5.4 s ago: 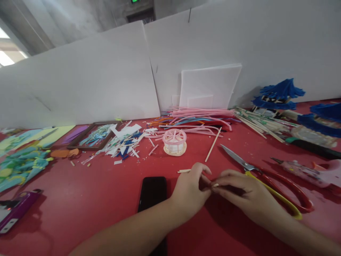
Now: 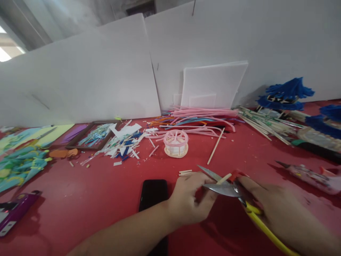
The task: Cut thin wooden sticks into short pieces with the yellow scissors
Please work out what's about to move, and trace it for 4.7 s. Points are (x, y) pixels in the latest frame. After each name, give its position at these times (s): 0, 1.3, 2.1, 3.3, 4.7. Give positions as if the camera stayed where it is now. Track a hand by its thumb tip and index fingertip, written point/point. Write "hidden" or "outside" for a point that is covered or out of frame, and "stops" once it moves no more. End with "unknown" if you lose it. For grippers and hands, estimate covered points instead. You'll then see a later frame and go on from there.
medium-length wooden stick: (222, 181) (226, 184) (228, 188) (224, 182) (222, 179)
left hand: (217, 189)/(220, 192) (220, 192)/(223, 198) (221, 189)/(223, 200) (208, 192)/(222, 196) (216, 191)/(227, 192)
right hand: (245, 198)/(234, 194) (239, 197)/(237, 191) (239, 196)/(238, 189) (236, 196)/(238, 193) (239, 197)/(236, 200)

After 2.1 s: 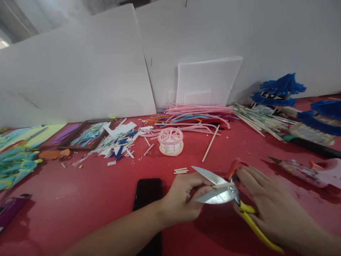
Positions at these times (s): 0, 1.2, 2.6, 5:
medium-length wooden stick: (221, 186) (217, 180) (216, 177) (193, 160)
left hand: (214, 188)/(216, 198) (202, 191)/(216, 194) (210, 189)/(220, 189) (196, 156)/(200, 165)
right hand: (233, 193)/(231, 186) (229, 193)/(231, 190) (233, 194)/(229, 197) unknown

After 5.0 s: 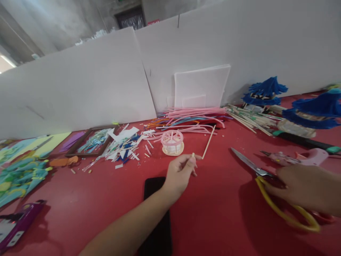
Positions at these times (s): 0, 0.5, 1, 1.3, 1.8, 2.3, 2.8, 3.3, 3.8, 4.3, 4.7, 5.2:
bunch of short wooden stick pieces: (184, 168) (184, 168) (187, 170) (189, 170) (203, 171) (207, 174) (206, 174) (208, 176) (209, 177) (210, 178) (210, 178) (201, 171)
left hand: (196, 153)/(200, 162) (182, 163)/(184, 168) (187, 172)/(184, 174) (183, 171)/(183, 171) (212, 166)/(203, 176) (212, 169)/(205, 177) (215, 171)/(205, 177) (218, 175)/(209, 179) (220, 180)/(209, 178) (221, 180)/(213, 181) (224, 181)/(213, 182) (211, 171)/(203, 176)

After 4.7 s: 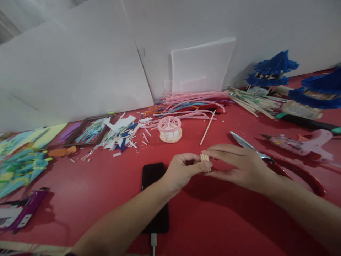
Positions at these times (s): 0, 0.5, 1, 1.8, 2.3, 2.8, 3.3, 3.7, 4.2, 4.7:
long wooden stick: (208, 127) (208, 127) (208, 127) (203, 129) (193, 136) (191, 143) (195, 141) (191, 140) (185, 136) (188, 135)
bunch of short wooden stick pieces: (206, 161) (196, 155) (180, 149) (178, 150) stops
single short wooden stick piece: hidden (208, 156) (208, 158) (210, 155) (210, 155) (209, 163) (206, 166) (205, 165) (204, 163) (203, 162)
left hand: (219, 164)/(209, 166) (207, 155)/(199, 161) (179, 149)/(179, 150) (194, 149)/(193, 151) (209, 159)/(202, 154) (210, 162)/(201, 157) (213, 166)/(203, 159) (212, 165)/(200, 158) (212, 164)/(198, 159) (206, 163)/(197, 151)
right hand: (207, 169)/(200, 156) (205, 164)/(201, 149) (205, 165)/(203, 154) (202, 144)/(200, 147) (213, 161)/(206, 147) (210, 171)/(201, 156) (208, 174)/(196, 157) (210, 173)/(210, 176) (208, 168)/(205, 173) (206, 168)/(209, 177)

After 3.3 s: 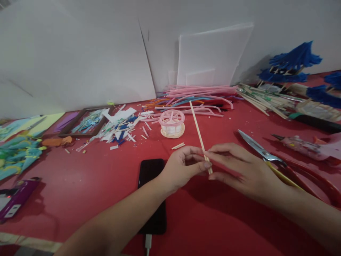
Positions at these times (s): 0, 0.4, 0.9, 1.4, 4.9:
yellow and red handled scissors: (274, 160) (274, 160) (274, 160) (274, 160) (255, 175)
long wooden stick: (200, 137) (195, 135) (189, 130) (192, 130) (224, 141)
left hand: (219, 165)/(207, 157) (217, 164)/(203, 156) (217, 163)/(201, 157) (209, 161)/(200, 149) (204, 171)/(195, 147)
right hand: (211, 174)/(199, 154) (214, 172)/(213, 176) (211, 168)/(207, 173) (209, 167)/(211, 177) (256, 179)/(264, 169)

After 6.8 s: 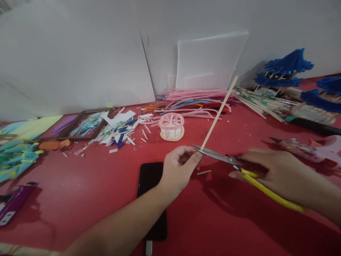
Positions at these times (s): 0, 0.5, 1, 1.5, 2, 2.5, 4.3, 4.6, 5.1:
yellow and red handled scissors: (240, 168) (237, 174) (238, 174) (234, 175) (238, 179) (237, 177) (241, 148) stops
long wooden stick: (218, 116) (260, 122) (252, 120) (266, 127) (274, 143) (274, 135) (254, 155) (259, 174) (258, 172)
left hand: (205, 153)/(198, 155) (216, 168)/(211, 168) (216, 169)/(212, 167) (208, 171)/(213, 173) (220, 177)/(218, 179) (219, 175)/(217, 175) (208, 168)/(210, 172) (205, 174)/(211, 178) (200, 180)/(207, 178)
right hand: (229, 168)/(239, 169) (233, 174)/(231, 169) (238, 176)/(230, 173) (234, 178)/(233, 173) (240, 182)/(234, 176) (236, 178)/(235, 172) unknown

